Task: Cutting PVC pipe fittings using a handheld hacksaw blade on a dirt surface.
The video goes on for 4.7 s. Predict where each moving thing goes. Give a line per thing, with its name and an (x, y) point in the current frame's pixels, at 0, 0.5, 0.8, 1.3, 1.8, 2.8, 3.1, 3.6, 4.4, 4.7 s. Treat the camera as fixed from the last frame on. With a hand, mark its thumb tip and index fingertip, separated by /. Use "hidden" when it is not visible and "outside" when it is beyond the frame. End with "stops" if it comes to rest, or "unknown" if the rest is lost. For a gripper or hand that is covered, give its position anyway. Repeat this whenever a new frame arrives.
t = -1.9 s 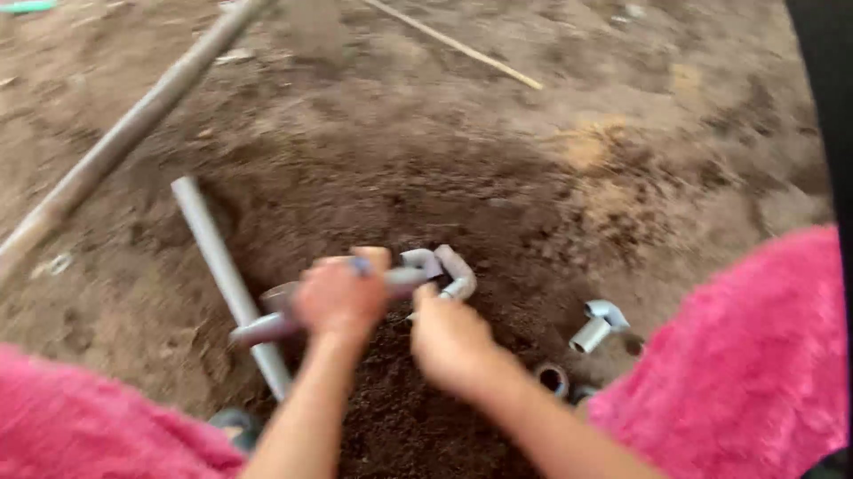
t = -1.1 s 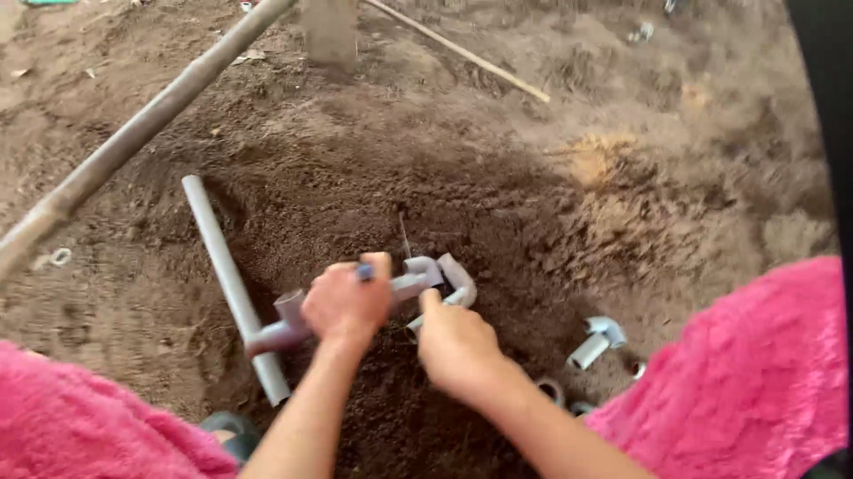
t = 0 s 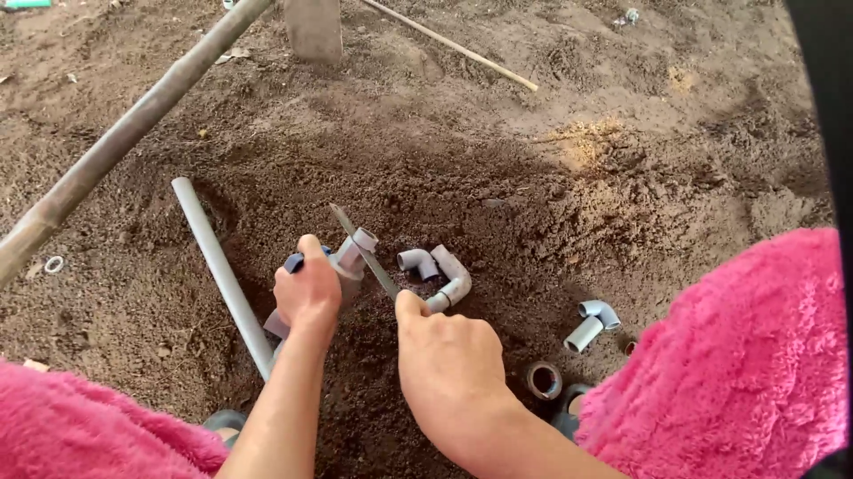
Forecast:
gray PVC pipe assembly with blue valve handle: (316, 293) (296, 291) (302, 292) (332, 302) (285, 297) (316, 296) (306, 299) (320, 302) (291, 302) (288, 303)
thin metal hacksaw blade: (368, 255) (374, 264) (376, 264) (389, 241) (375, 280) hidden hidden (365, 237) (376, 272) (372, 268)
left hand: (306, 241)/(332, 272) (301, 232)/(317, 265) (307, 234)/(321, 267) (340, 242)/(356, 285) (305, 231)/(299, 278) (347, 238)/(335, 284) (338, 240)/(322, 280) (324, 238)/(343, 280) (319, 246)/(318, 279) (314, 241)/(315, 285)
right hand: (426, 342)/(425, 321) (427, 368)/(425, 332) (431, 369)/(425, 336) (428, 322)/(428, 304) (418, 345)/(412, 315) (424, 330)/(424, 313) (425, 340)/(420, 320) (429, 319)/(420, 290) (417, 345)/(413, 333) (413, 349)/(412, 332)

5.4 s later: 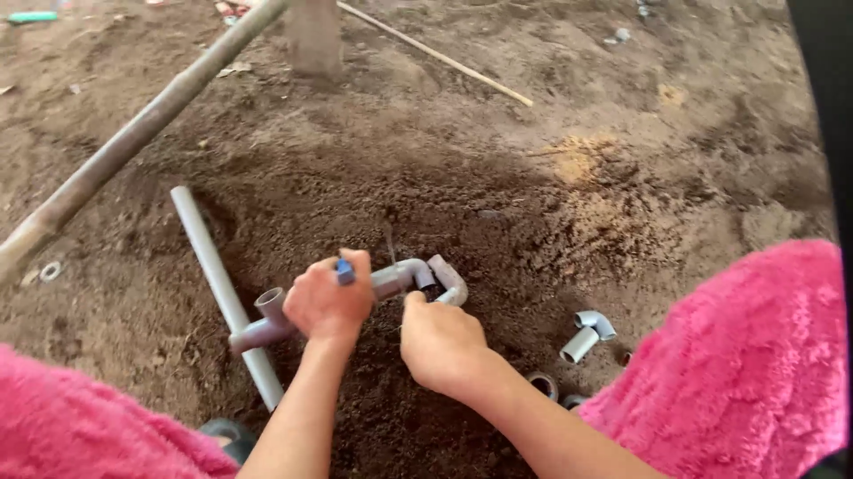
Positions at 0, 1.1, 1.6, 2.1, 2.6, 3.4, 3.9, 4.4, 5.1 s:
gray PVC pipe assembly with blue valve handle: (323, 306) (324, 310) (324, 309) (287, 316) (304, 320) (317, 317) (322, 317) (314, 319) (323, 322)
thin metal hacksaw blade: (393, 255) (393, 255) (392, 250) (375, 291) (379, 277) (385, 255) stops
left hand: (347, 253)/(353, 296) (358, 258)/(359, 286) (354, 253)/(353, 299) (312, 250)/(308, 296) (336, 257)/(315, 300) (351, 259)/(341, 302) (350, 264)/(353, 293) (338, 260)/(340, 289) (346, 260)/(350, 303)
right hand: (421, 330)/(423, 322) (420, 328)/(425, 304) (411, 317)/(416, 316) (406, 345)/(409, 338) (413, 344)/(413, 322) (411, 323)/(415, 324) (418, 329)/(415, 310) (417, 329)/(413, 302) (414, 322)/(417, 319)

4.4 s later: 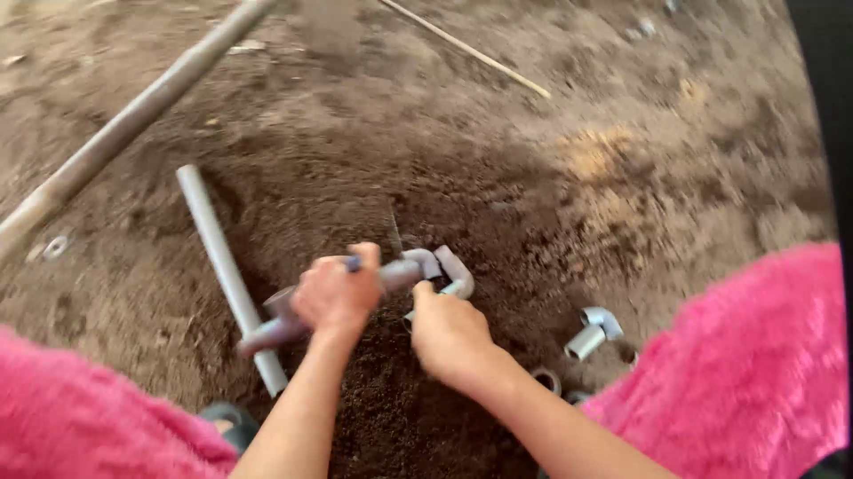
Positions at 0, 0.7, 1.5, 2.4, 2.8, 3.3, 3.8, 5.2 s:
gray PVC pipe assembly with blue valve handle: (329, 306) (338, 310) (319, 305) (336, 316) (340, 313) (307, 308) (340, 303) (381, 299)
thin metal hacksaw blade: (400, 246) (400, 247) hidden (405, 258) (409, 251) (410, 251) (411, 251) (488, 239)
left hand: (357, 249)/(355, 278) (364, 249)/(364, 293) (343, 243)/(321, 281) (370, 262)/(355, 299) (374, 257)/(358, 293) (330, 254)/(317, 284) (368, 251)/(372, 284) (418, 254)/(410, 290)
right hand: (431, 322)/(428, 296) (430, 315)/(431, 312) (429, 331)/(431, 321) (434, 332)/(431, 327) (433, 327)/(432, 321) (435, 351)/(433, 322) (424, 309)/(424, 319) (465, 250)/(468, 291)

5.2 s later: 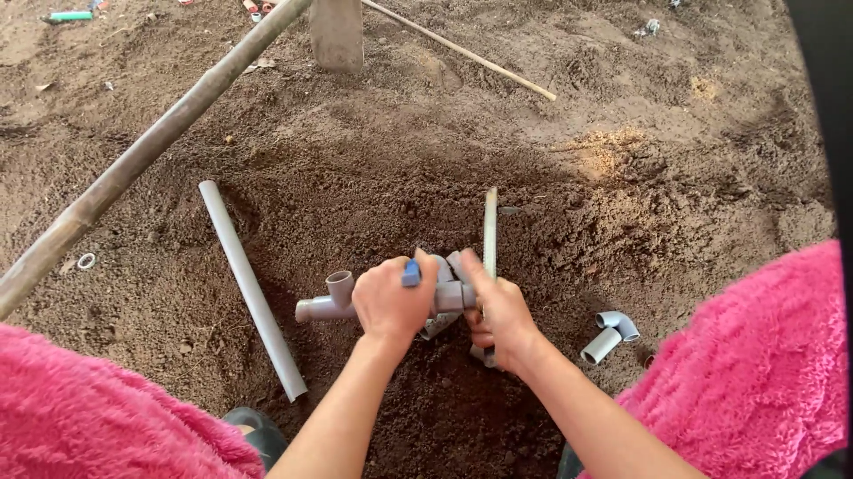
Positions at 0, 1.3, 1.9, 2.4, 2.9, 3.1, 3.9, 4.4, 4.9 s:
gray PVC pipe assembly with blue valve handle: (386, 302) (349, 312) (358, 321) (340, 321) (326, 314) (350, 313) (328, 309) (301, 301) (316, 302)
thin metal hacksaw blade: (490, 239) (418, 259) (426, 264) (413, 268) (399, 271) (418, 259) (395, 262) (387, 278) (392, 274)
left hand: (422, 257)/(416, 292) (385, 261)/(378, 303) (394, 268)/(384, 309) (363, 260)/(364, 304) (353, 254)/(346, 299) (381, 258)/(377, 302) (347, 246)/(355, 292) (310, 235)/(331, 278) (334, 239)/(343, 281)
right hand: (468, 251)/(473, 292) (439, 328)/(446, 283) (450, 344)/(471, 295) (446, 358)/(451, 318) (437, 372)/(433, 349) (442, 342)/(442, 336) (446, 360)/(435, 337) (450, 372)/(439, 355) (445, 368)/(435, 350)

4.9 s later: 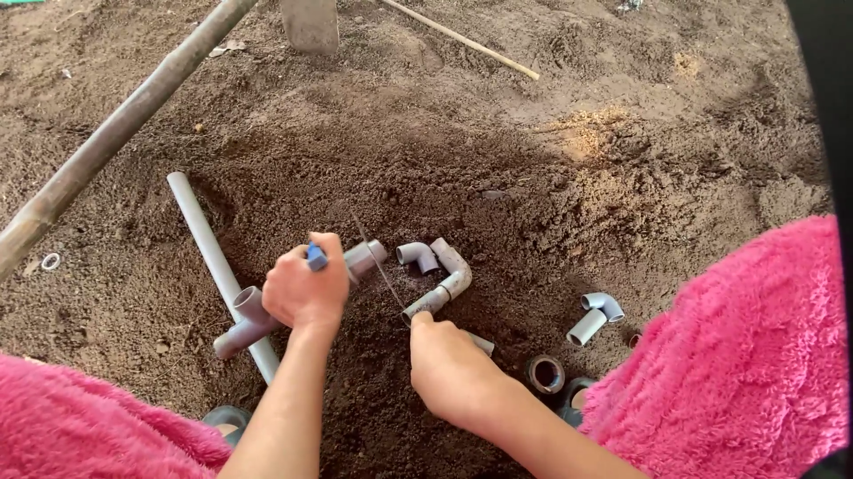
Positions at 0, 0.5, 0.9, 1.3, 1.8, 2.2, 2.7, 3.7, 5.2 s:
gray PVC pipe assembly with blue valve handle: (303, 297) (285, 304) (300, 305) (329, 300) (342, 308) (313, 300) (327, 304) (278, 307) (347, 305)
thin metal hacksaw blade: (378, 266) (372, 275) (386, 277) (395, 262) (406, 243) (375, 245) (393, 249) (369, 281) (414, 246)
left hand: (319, 232)/(330, 275) (300, 233)/(315, 280) (317, 234)/(320, 285) (359, 241)/(337, 276) (367, 248)/(363, 293) (327, 231)/(333, 279) (352, 240)/(351, 285) (298, 239)/(296, 284) (373, 254)/(377, 284)
right hand: (434, 360)/(425, 342) (431, 371)/(420, 344) (426, 364)/(422, 339) (436, 341)/(437, 325) (438, 333)/(432, 328) (436, 344)/(428, 321) (436, 336)/(431, 334) (425, 365)/(420, 362) (432, 328)/(441, 318)

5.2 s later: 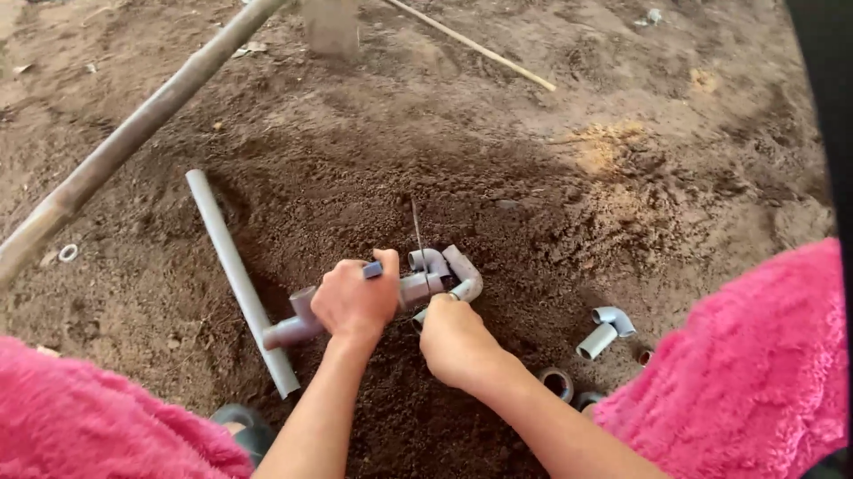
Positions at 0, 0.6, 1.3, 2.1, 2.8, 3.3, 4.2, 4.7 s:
gray PVC pipe assembly with blue valve handle: (353, 307) (342, 301) (348, 303) (310, 295) (330, 303) (314, 299) (327, 298) (369, 311)
thin metal hacksaw blade: (421, 249) (404, 231) (415, 240) (388, 256) (406, 253) (394, 270) (408, 267) (425, 239)
left hand: (381, 256)/(384, 286) (365, 246)/(377, 282) (378, 250)/(365, 277) (328, 229)/(333, 275) (362, 247)/(352, 281) (338, 248)/(341, 278) (360, 243)/(356, 277) (391, 259)/(392, 285)
right hand: (438, 332)/(447, 322) (422, 307)/(423, 329) (426, 296)/(419, 320) (433, 361)/(428, 364) (440, 366)/(451, 376) (421, 348)/(421, 362) (430, 336)/(424, 360) (450, 328)/(440, 343)

